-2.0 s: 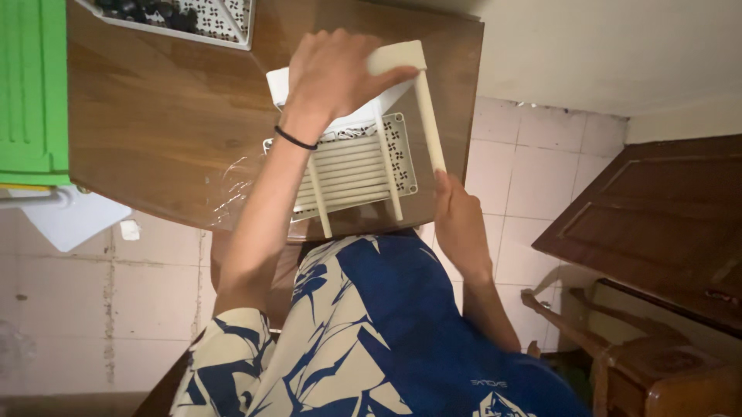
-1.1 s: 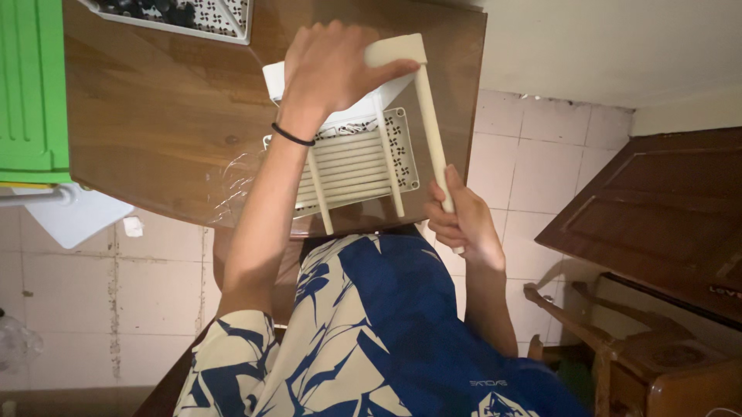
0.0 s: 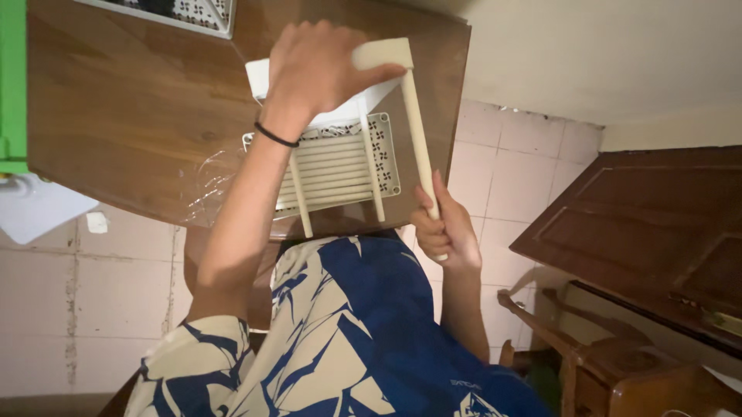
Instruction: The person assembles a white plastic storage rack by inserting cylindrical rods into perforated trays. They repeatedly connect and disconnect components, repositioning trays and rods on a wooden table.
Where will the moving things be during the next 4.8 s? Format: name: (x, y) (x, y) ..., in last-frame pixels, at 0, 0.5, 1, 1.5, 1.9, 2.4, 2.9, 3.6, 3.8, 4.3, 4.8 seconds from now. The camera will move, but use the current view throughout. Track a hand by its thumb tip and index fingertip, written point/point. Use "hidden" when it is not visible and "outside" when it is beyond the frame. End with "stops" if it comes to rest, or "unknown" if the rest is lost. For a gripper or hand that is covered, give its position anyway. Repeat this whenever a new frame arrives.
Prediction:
white perforated plastic tray: (332, 83) (327, 84) (333, 84) (332, 87) (325, 86) (316, 81) (322, 81) (222, 50) (155, 100) (172, 192) (209, 158)
white plastic rod: (422, 160) (419, 145) (423, 153) (421, 149) (418, 161) (411, 149) (421, 139) (473, 97) (501, 64) (341, 122) (331, 136)
white plastic rod: (299, 190) (295, 196) (294, 196) (296, 195) (291, 197) (284, 189) (288, 185) (321, 150) (331, 127) (279, 148) (337, 152)
white plastic rod: (372, 168) (362, 168) (352, 169) (355, 169) (349, 172) (336, 166) (337, 165) (360, 72) (309, 1) (106, 68) (203, 34)
left hand: (402, 72)/(361, 57) (398, 74)/(356, 64) (401, 76)/(353, 66) (401, 79)/(350, 69) (393, 77)/(350, 58) (362, 68)/(366, 37) (362, 76)/(371, 39) (163, 28)/(151, 6) (48, 109)/(37, 88) (101, 255)/(116, 233) (129, 192)/(141, 179)
right hand: (439, 174)/(430, 204) (431, 175)/(422, 203) (441, 188)/(429, 205) (426, 193)/(420, 206) (437, 191)/(412, 205) (432, 188)/(411, 202) (427, 190)/(435, 185) (469, 149)/(475, 149) (493, 120)/(492, 118) (371, 140)/(372, 129) (348, 140)/(346, 127)

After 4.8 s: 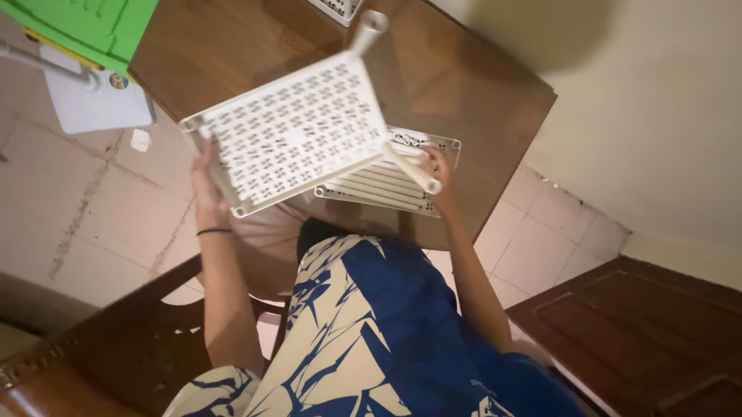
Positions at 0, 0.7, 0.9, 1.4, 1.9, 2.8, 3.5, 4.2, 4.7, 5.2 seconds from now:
white perforated plastic tray: (288, 133) (378, 159) (380, 157) (371, 140) (375, 148) (394, 125) (377, 157) (409, 123) (479, 114) (442, 74)
white plastic rod: (410, 169) (464, 223) (464, 220) (461, 202) (478, 187) (572, 178) (554, 157) (613, 165) (641, 143) (520, 115)
white plastic rod: (365, 35) (479, 127) (490, 112) (490, 112) (504, 90) (586, 84) (543, 88) (728, 126) outside (608, 180)
left hand: (208, 141)/(220, 131) (330, 144)/(319, 108) (398, 181)/(398, 147) (427, 199)/(425, 189) (436, 204)/(431, 197) (474, 208)/(467, 200) (463, 218)/(462, 212) (474, 236)/(466, 212) (506, 210)/(487, 171) (423, 134)/(417, 120)
right hand: (422, 160)/(422, 147) (456, 202)/(448, 199) (470, 207)/(471, 194) (458, 195)/(451, 189) (477, 162)/(470, 190) (580, 160)/(577, 167) (552, 151)/(526, 163) (642, 171)/(563, 183) (700, 142)/(618, 150) (553, 155)/(597, 109)

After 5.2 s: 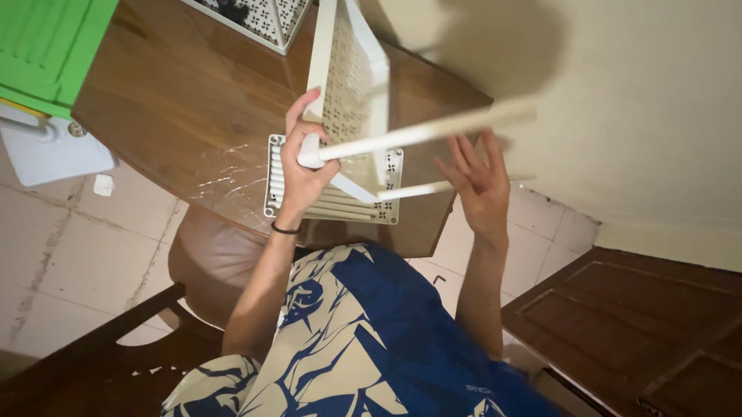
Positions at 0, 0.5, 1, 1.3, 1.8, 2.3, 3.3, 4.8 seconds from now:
white perforated plastic tray: (348, 98) (305, 73) (335, 107) (340, 118) (363, 109) (376, 83) (327, 70) (346, 67)
white plastic rod: (423, 132) (386, 147) (370, 206) (386, 196) (426, 159) (438, 124) (392, 126) (410, 117)
white plastic rod: (446, 186) (382, 181) (322, 224) (323, 221) (355, 203) (366, 185) (312, 171) (342, 166)
left hand: (337, 155)/(327, 142) (293, 132)/(284, 123) (315, 164)/(317, 157) (338, 150)/(341, 112) (374, 120)/(352, 97) (392, 89)/(367, 65) (347, 76)/(359, 47) (364, 67)/(371, 41)
right hand: (457, 167)/(488, 123) (503, 169)/(445, 167) (388, 198)/(372, 224) (397, 191)/(398, 219) (435, 155)/(437, 185) (442, 133)/(442, 150) (399, 132)/(399, 159) (413, 129)/(411, 148)

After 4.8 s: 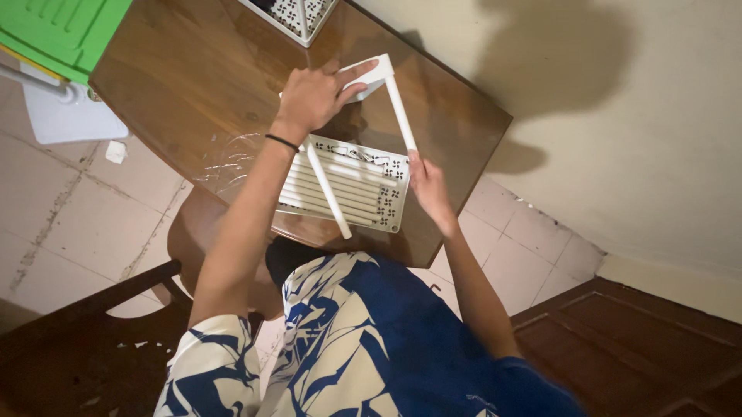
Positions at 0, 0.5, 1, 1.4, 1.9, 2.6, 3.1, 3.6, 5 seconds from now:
white perforated plastic tray: (342, 83) (337, 84) (329, 71) (326, 66) (327, 70) (323, 51) (322, 45) (324, 35) (277, 58)
white plastic rod: (409, 138) (406, 134) (395, 132) (400, 125) (396, 135) (392, 112) (388, 101) (410, 124) (337, 168)
white plastic rod: (328, 189) (321, 189) (302, 177) (305, 169) (306, 174) (307, 157) (304, 144) (311, 137) (286, 171)
left hand: (361, 86)/(372, 59) (357, 85)/(371, 59) (348, 73)/(364, 48) (348, 67)/(362, 41) (350, 76)/(368, 48) (344, 53)/(357, 29) (343, 41)/(353, 19) (336, 34)/(345, 3) (244, 51)/(223, 13)
right hand: (410, 152)/(407, 170) (425, 160)/(409, 175) (410, 156)/(401, 181) (405, 152)/(406, 164) (411, 157)/(397, 173) (400, 138)/(402, 146) (404, 129)/(399, 151) (420, 150)/(416, 165) (400, 165)/(378, 175)

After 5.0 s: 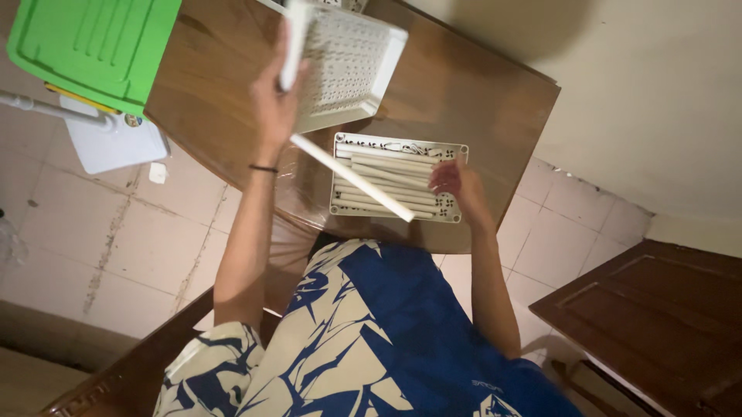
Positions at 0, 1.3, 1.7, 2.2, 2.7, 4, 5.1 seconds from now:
white perforated plastic tray: (339, 67) (381, 70) (376, 44) (373, 34) (376, 25) (369, 35) (375, 33)
white plastic rod: (352, 177) (370, 150) (375, 130) (365, 143) (367, 123) (374, 125) (379, 175)
left hand: (307, 64)/(288, 30) (392, 63)/(410, 41) (385, 42)/(397, 12) (391, 40)/(401, 6) (391, 32)/(399, 11) (387, 36)/(396, 17) (369, 52)/(392, 12)
right hand: (459, 159)/(435, 172) (388, 170)/(395, 196) (393, 155)/(402, 172) (379, 150)/(378, 174) (382, 145)/(385, 164) (387, 154)/(399, 166) (401, 179)/(410, 163)

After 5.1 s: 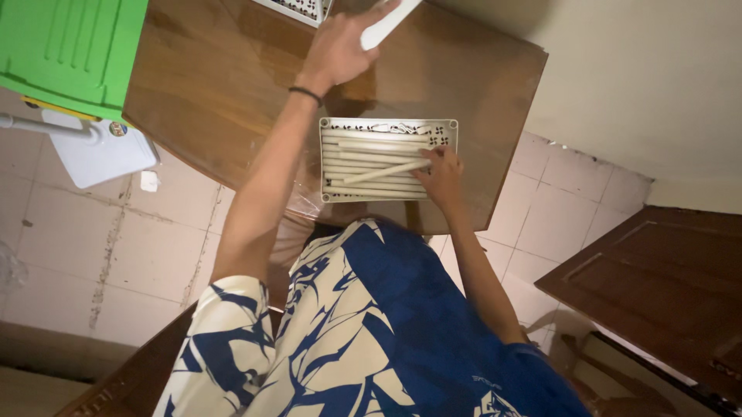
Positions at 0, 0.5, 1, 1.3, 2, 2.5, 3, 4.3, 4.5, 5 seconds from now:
white perforated plastic tray: (377, 25) (317, 50) (345, 109) (435, 97) (463, 46) (483, 83) stops
white perforated tray of rods: (388, 160) (388, 160) (388, 160) (388, 160) (402, 155) (404, 167) (408, 170) (443, 50) stops
white plastic rod: (388, 171) (402, 133) hidden hidden hidden hidden hidden hidden hidden hidden
left hand: (371, 46)/(394, 0) (265, 85)/(234, 34) (269, 145)/(237, 104) (305, 124)/(303, 104) (338, 162)/(339, 155) (338, 164)/(338, 157) (344, 176)/(345, 173) (369, 42)/(370, 43) (366, 52)/(365, 49) (369, 52)/(364, 49)
right hand: (412, 173)/(420, 156) (406, 174)/(422, 144) (470, 137)/(452, 132) (482, 128)/(472, 139) (471, 69)/(465, 81) (476, 115)/(463, 117) (472, 174)/(451, 174) (517, 53)/(499, 50) (510, 64)/(498, 63) (513, 67)/(495, 64)

